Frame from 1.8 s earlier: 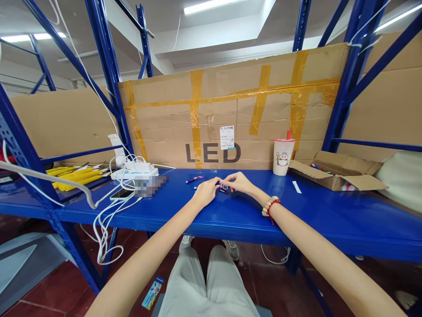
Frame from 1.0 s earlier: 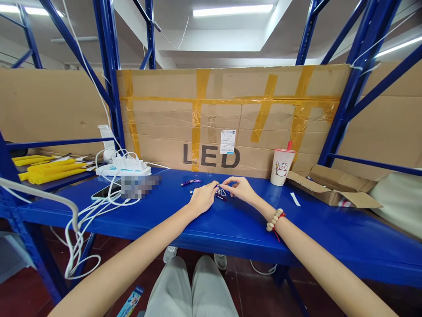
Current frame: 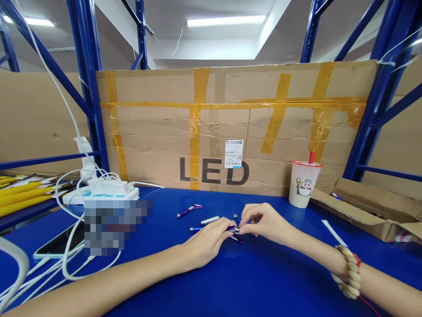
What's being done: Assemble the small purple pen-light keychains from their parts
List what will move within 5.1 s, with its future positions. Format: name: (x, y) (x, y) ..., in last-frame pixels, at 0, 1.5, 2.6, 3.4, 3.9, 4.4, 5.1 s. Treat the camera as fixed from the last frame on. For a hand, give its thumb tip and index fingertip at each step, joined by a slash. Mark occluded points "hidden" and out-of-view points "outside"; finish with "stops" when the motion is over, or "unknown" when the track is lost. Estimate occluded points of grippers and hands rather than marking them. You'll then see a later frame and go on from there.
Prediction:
purple pen-light with metal ring: (233, 229) (231, 234) (232, 248) (231, 248) (229, 239) (231, 241) (233, 252)
left hand: (232, 231)/(238, 235) (233, 237)/(241, 234) (230, 248)/(236, 255) (232, 249)/(241, 248) (230, 242)/(235, 243) (229, 242)/(232, 249) (233, 247)/(235, 260)
right hand: (236, 231)/(240, 231) (238, 236)/(239, 235) (237, 246)/(240, 250) (233, 249)/(243, 259) (234, 238)/(234, 240) (236, 242)/(234, 241) (238, 244)/(246, 262)

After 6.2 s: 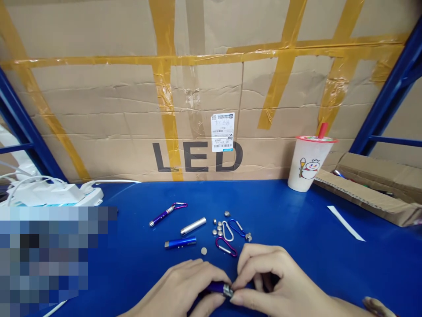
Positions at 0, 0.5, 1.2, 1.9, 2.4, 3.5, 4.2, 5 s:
purple pen-light with metal ring: (219, 288) (216, 286) (218, 281) (213, 281) (210, 280) (209, 286) (215, 290) (222, 308)
left hand: (221, 294)/(229, 291) (222, 297)/(229, 286) (220, 287)/(233, 279) (220, 287)/(228, 278) (219, 285)/(224, 277) (221, 287)/(224, 283) (217, 293)/(217, 290) (227, 314)/(218, 310)
right hand: (229, 313)/(233, 297) (225, 295)/(238, 305) (226, 286)/(234, 300) (226, 283)/(229, 294) (228, 281)/(228, 286) (229, 285)/(225, 283) (228, 295)/(229, 292) (223, 310)/(246, 313)

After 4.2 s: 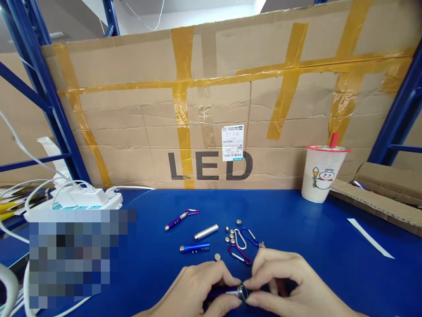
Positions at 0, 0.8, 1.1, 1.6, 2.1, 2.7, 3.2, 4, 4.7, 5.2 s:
purple pen-light with metal ring: (231, 292) (239, 309) (237, 296) (232, 281) (233, 281) (232, 281) (233, 293) (233, 272) (237, 292) (237, 298)
left hand: (233, 296)/(233, 294) (245, 313)/(235, 310) (239, 299)/(242, 296) (233, 288)/(246, 279) (230, 286)/(244, 281) (230, 284)/(241, 279) (233, 293)/(242, 293) (230, 275)/(244, 276) (235, 293)/(235, 307) (235, 297)/(233, 313)
right hand: (244, 297)/(245, 296) (240, 311)/outside (240, 306)/(259, 304) (243, 293)/(254, 287) (242, 291)/(244, 285) (242, 287)/(244, 290) (239, 301)/(250, 306) (240, 280)/(244, 274) (242, 302)/(247, 297) (238, 307)/(255, 310)

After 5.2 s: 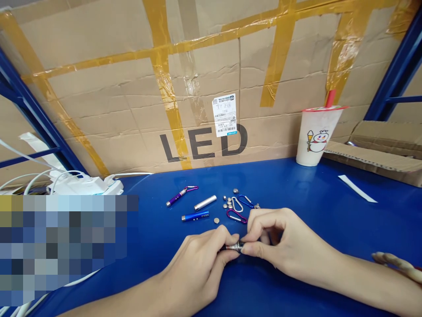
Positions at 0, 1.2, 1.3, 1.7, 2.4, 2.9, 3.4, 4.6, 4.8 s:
purple pen-light with metal ring: (233, 247) (231, 242) (231, 241) (230, 240) (227, 231) (227, 230) (227, 231) (231, 241) (230, 244)
left hand: (231, 246)/(230, 258) (233, 242)/(246, 237) (233, 242)/(247, 237) (232, 241)/(245, 238) (229, 235)/(237, 232) (228, 232)/(235, 235) (229, 234)/(234, 238) (230, 242)/(233, 253) (233, 246)/(236, 250)
right hand: (232, 251)/(249, 253) (231, 244)/(251, 249) (231, 245)/(251, 248) (231, 243)/(251, 245) (233, 233)/(238, 231) (234, 234)/(236, 229) (235, 230)/(234, 229) (236, 245)/(238, 244) (236, 255)/(248, 248)

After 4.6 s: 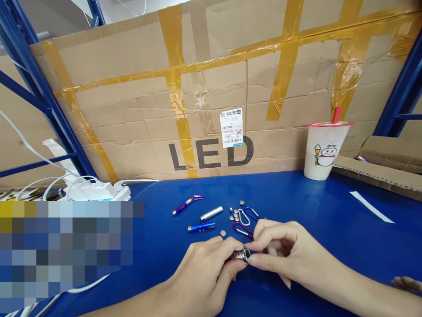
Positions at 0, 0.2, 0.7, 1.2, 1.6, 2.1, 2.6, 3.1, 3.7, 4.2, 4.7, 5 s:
purple pen-light with metal ring: (239, 255) (238, 259) (239, 260) (238, 260) (239, 259) (238, 256) (238, 265) (238, 259) (238, 245) (237, 250) (236, 245) (236, 245)
left hand: (239, 257)/(242, 268) (242, 261)/(244, 266) (244, 264)/(247, 267) (245, 262)/(248, 263) (245, 263)/(249, 264) (241, 258)/(245, 261) (243, 266)/(243, 269) (244, 261)/(252, 256) (234, 246)/(237, 258) (240, 252)/(241, 255) (237, 249)/(245, 253) (239, 248)/(246, 249)
right hand: (245, 260)/(247, 259) (246, 271)/(258, 264) (245, 270)/(260, 264) (245, 270)/(259, 264) (245, 268)/(260, 264) (244, 265)/(252, 264) (242, 269)/(264, 276) (242, 261)/(260, 266) (241, 248)/(244, 245) (242, 252)/(248, 255) (244, 251)/(247, 248) (245, 247)/(248, 244)

